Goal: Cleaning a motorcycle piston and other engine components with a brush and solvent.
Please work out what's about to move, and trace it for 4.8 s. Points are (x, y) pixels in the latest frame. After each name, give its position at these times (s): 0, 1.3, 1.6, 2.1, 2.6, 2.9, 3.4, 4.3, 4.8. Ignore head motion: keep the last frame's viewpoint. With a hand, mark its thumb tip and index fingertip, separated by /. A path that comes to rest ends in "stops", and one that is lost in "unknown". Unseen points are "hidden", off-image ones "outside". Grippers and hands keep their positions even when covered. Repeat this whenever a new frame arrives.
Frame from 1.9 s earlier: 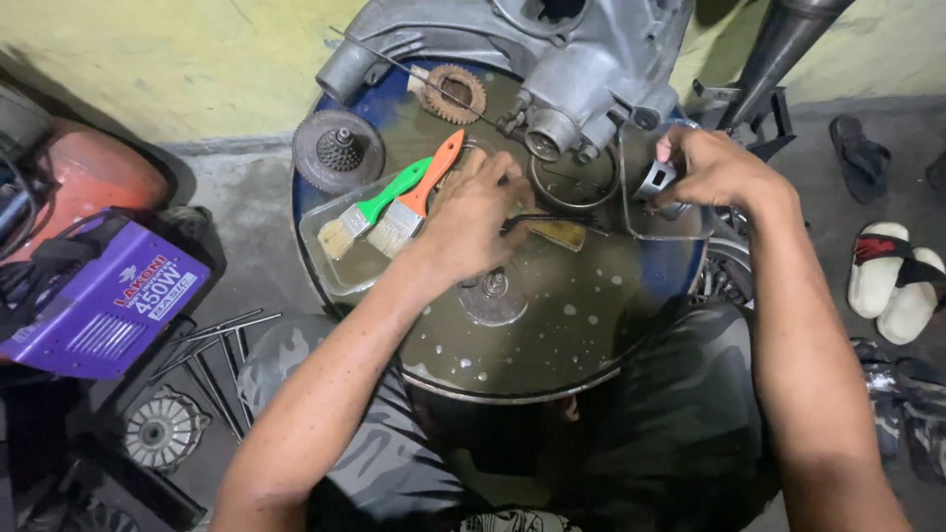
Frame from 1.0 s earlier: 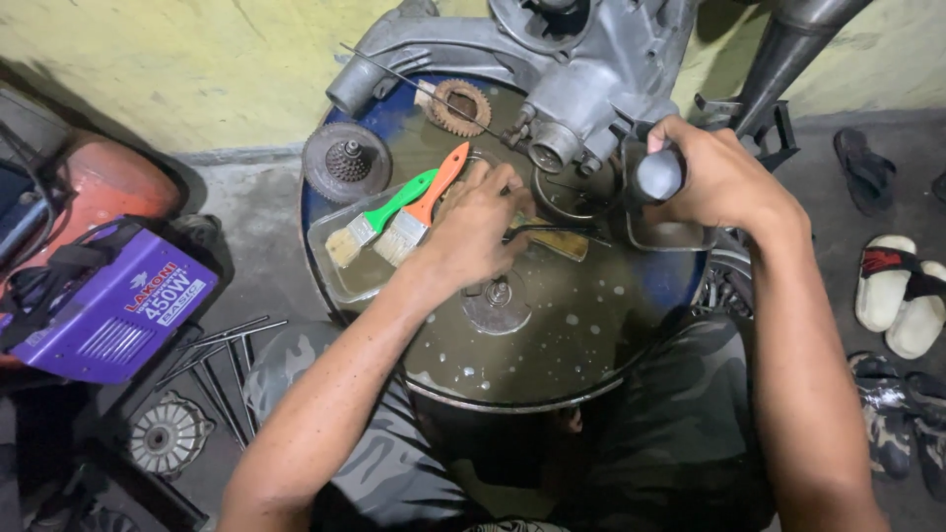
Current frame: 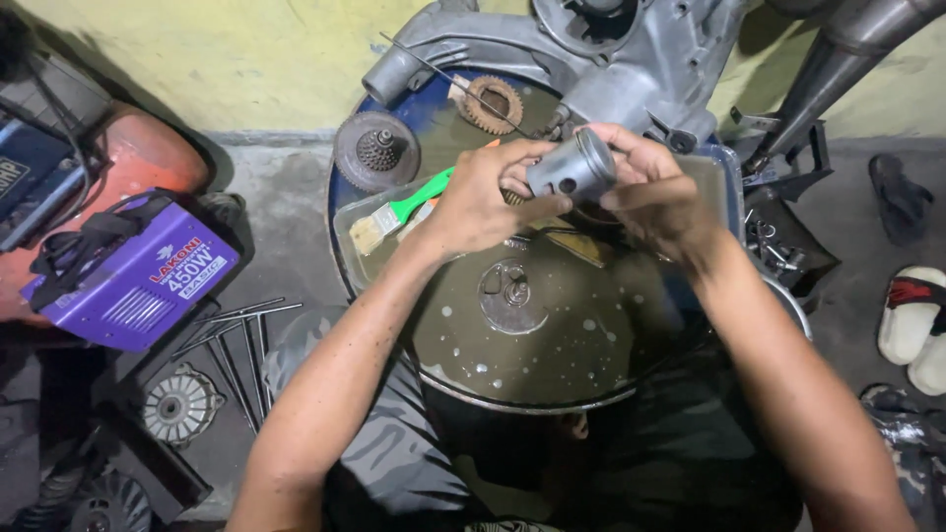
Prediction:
silver metal piston: (572, 168) (581, 154) (594, 148) (602, 170) (588, 194) (597, 200) (570, 196) (575, 199) (609, 172)
left hand: (565, 210)/(557, 155) (580, 181)/(554, 129) (585, 202)/(563, 128) (607, 217)/(581, 147) (598, 210)/(579, 148) (603, 226)/(586, 141) (566, 214)/(566, 141) (590, 220)/(583, 147) (596, 227)/(579, 126)
right hand: (598, 202)/(572, 130) (556, 206)/(588, 98) (573, 189)/(577, 130) (637, 219)/(571, 134) (567, 233)/(564, 178) (565, 280)/(555, 193) (583, 221)/(564, 188) (626, 135)/(558, 148) (603, 194)/(586, 159)

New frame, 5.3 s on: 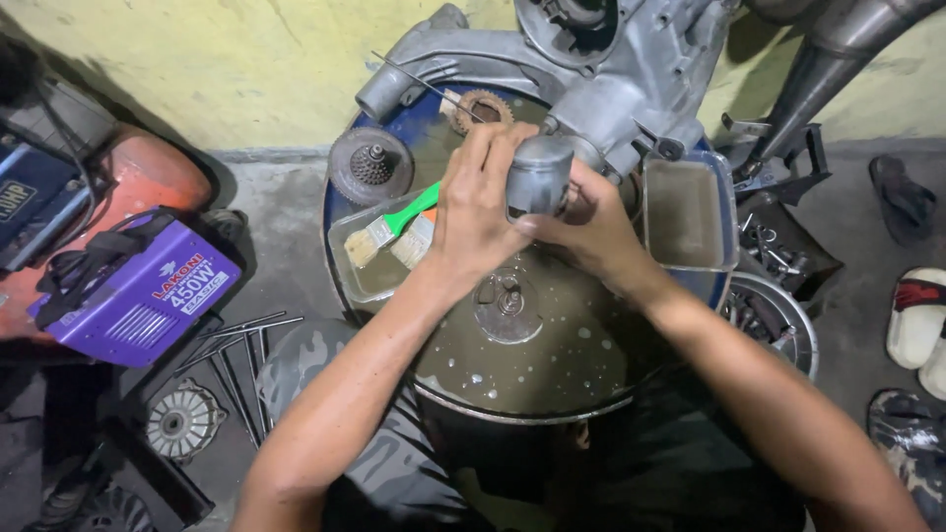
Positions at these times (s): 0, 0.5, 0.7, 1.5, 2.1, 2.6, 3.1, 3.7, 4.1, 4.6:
silver metal piston: (540, 176) (568, 193) (562, 205) (567, 201) (561, 185) (564, 201) (560, 195) (562, 188) (554, 184) (581, 192)
left hand: (556, 214)/(533, 131) (562, 219)/(559, 141) (591, 259)/(575, 154) (584, 241)/(572, 150) (572, 193)/(552, 137) (568, 222)/(562, 157) (566, 195)/(542, 159) (556, 210)/(557, 136) (566, 193)/(551, 135) (581, 238)/(569, 142)
right hand: (513, 226)/(524, 162) (575, 228)/(554, 204) (586, 237)/(553, 216) (573, 230)/(571, 214) (558, 218)/(543, 197) (534, 238)/(552, 192) (527, 223)/(551, 174) (524, 218)/(552, 181) (520, 202)/(557, 154) (554, 192)/(539, 164)

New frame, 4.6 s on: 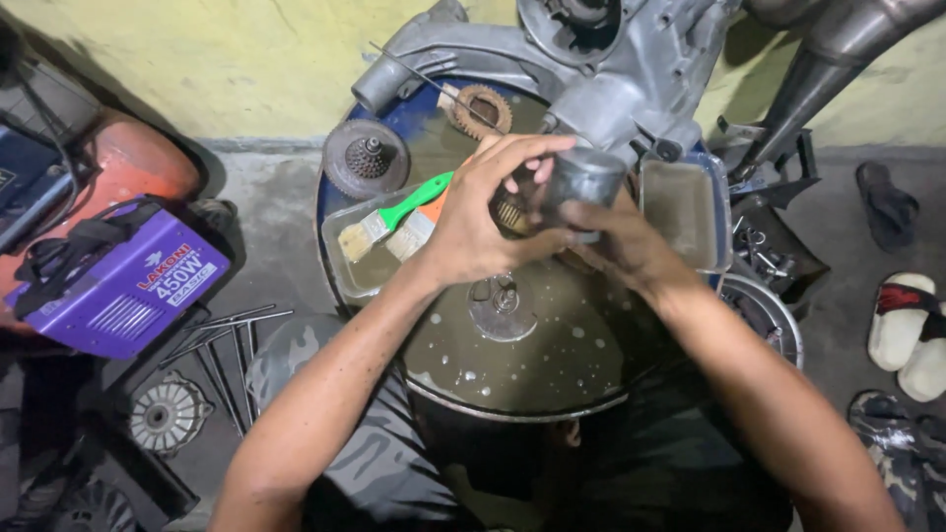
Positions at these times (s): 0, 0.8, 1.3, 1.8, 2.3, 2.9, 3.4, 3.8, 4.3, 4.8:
silver metal piston: (582, 192) (564, 173) (553, 169) (547, 167) (554, 168) (552, 172) (550, 171) (549, 186) (544, 193) (553, 195)
left hand: (582, 240)/(572, 142) (569, 218)/(556, 120) (565, 216)/(540, 122) (535, 208)/(534, 123) (533, 193)/(538, 104) (546, 183)/(544, 119) (562, 180)/(529, 118) (534, 175)/(544, 120) (561, 192)/(549, 126) (546, 181)/(550, 132)
right hand: (556, 192)/(540, 163) (592, 140)/(569, 126) (574, 175)/(545, 125) (523, 216)/(561, 138) (526, 204)/(586, 140) (513, 211)/(537, 175) (522, 203)/(561, 195) (528, 215)/(541, 198) (526, 228)/(535, 201) (537, 228)/(543, 210)

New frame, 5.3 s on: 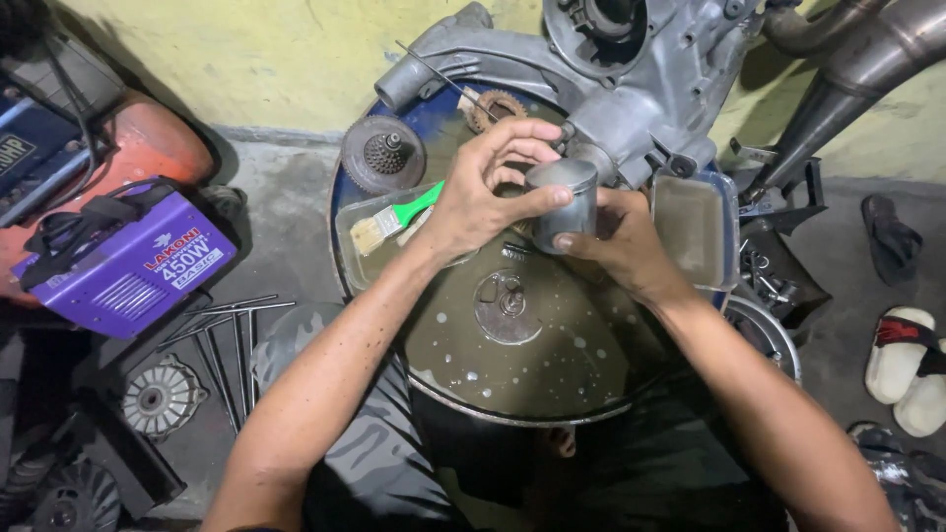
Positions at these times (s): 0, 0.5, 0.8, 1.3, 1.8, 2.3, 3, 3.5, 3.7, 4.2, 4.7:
silver metal piston: (563, 204) (559, 206) (558, 207) (558, 202) (561, 195) (560, 178) (502, 134) (488, 123) (483, 119) (473, 111) (446, 127)
left hand: (570, 201)/(559, 125) (557, 199)/(567, 129) (554, 203)/(569, 130) (563, 215)/(558, 127) (553, 221)/(568, 121) (571, 217)/(566, 144) (519, 171)/(505, 81) (437, 126)/(472, 85) (435, 123)/(478, 86) (443, 145)/(472, 134) (445, 62)/(439, 52)
right hand: (545, 246)/(549, 215) (540, 248)/(548, 210) (538, 255)/(545, 212) (541, 245)/(547, 204) (531, 237)/(547, 205) (536, 201)/(558, 181) (604, 169)/(602, 148) (606, 180)/(597, 162) (620, 171)/(608, 162) (618, 175)/(607, 170) (625, 190)/(611, 192)

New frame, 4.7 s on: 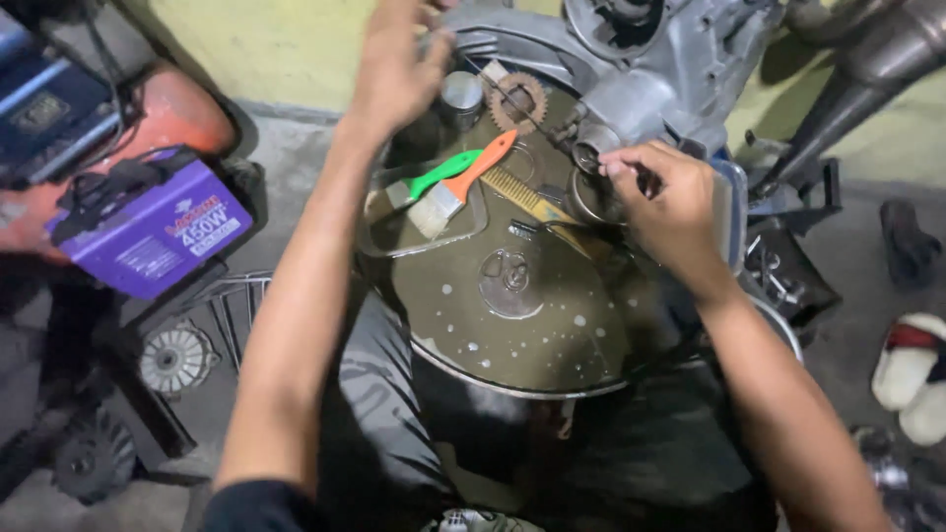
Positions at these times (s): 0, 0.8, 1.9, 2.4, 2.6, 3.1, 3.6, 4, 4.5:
wooden wire brush: (535, 205) (535, 205) (510, 196) (536, 171) (531, 159) (517, 124) (390, 167) (362, 126) (483, 142)
small black-handled brush: (556, 194) (556, 194) (556, 194) (556, 194) (556, 194) (556, 194) (539, 186) (528, 181) (553, 158)
left hand: (445, 34)/(439, 24) (501, 206)/(503, 182) (465, 226)/(466, 147) (520, 201)/(522, 136) (561, 208)/(568, 145) (513, 140)/(505, 137) (412, 180)/(410, 163) (384, 144)/(363, 152) (475, 178)/(475, 158)
right hand: (614, 161)/(602, 164) (552, 240)/(535, 216) (536, 212)/(532, 194) (579, 188)/(570, 169) (606, 158)/(591, 162) (671, 138)/(669, 131) (533, 178)/(531, 179) (526, 190)/(530, 169) (546, 160)/(544, 136)

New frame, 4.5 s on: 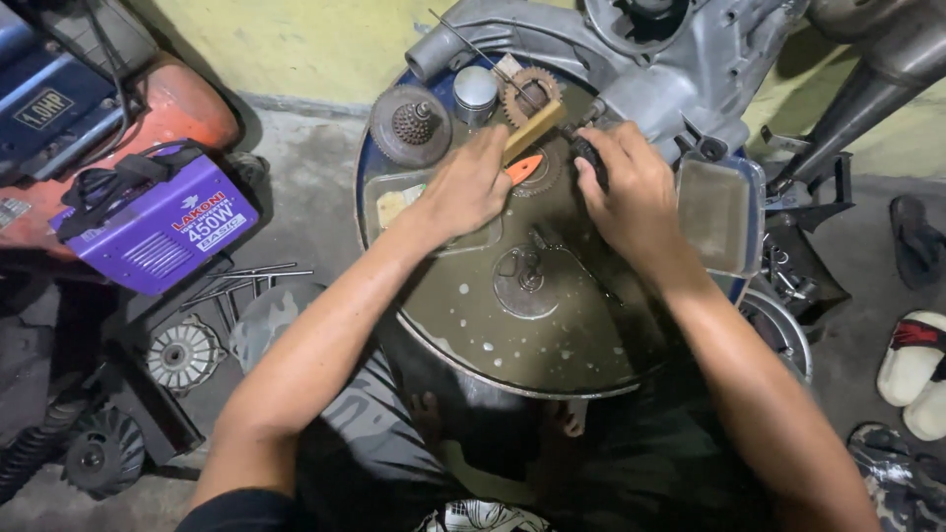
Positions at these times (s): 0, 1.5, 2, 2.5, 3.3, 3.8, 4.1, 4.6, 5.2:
wooden wire brush: (520, 140) (341, 163) (348, 170) (364, 181) (369, 187) (378, 192) (383, 194) (383, 186) (383, 186)
green-handled paintbrush: (405, 201) (418, 193) (421, 194) (423, 194) (417, 190) (405, 200) stops
orange-handled paintbrush: (517, 173) (390, 182) (400, 191) (401, 188) (412, 197) (419, 200) (422, 200) (431, 198) (431, 198)
small black-handled brush: (588, 157) (577, 164) (510, 170) (437, 160) (445, 189) (465, 193) stops
left hand: (507, 176)/(507, 154) (378, 148)/(353, 141) (357, 143)/(301, 125) (354, 138)/(334, 141) (365, 139)/(323, 136) (331, 120)/(319, 107) (359, 129)/(319, 95) (529, 288)/(526, 242) (546, 322)/(541, 263)
right hand: (581, 159)/(580, 134) (570, 172)/(565, 145) (510, 172)/(498, 154) (426, 236)/(424, 234) (477, 214)/(483, 221) (582, 279)/(576, 253) (603, 281)/(573, 244) (593, 249)/(583, 233) (614, 280)/(618, 273)

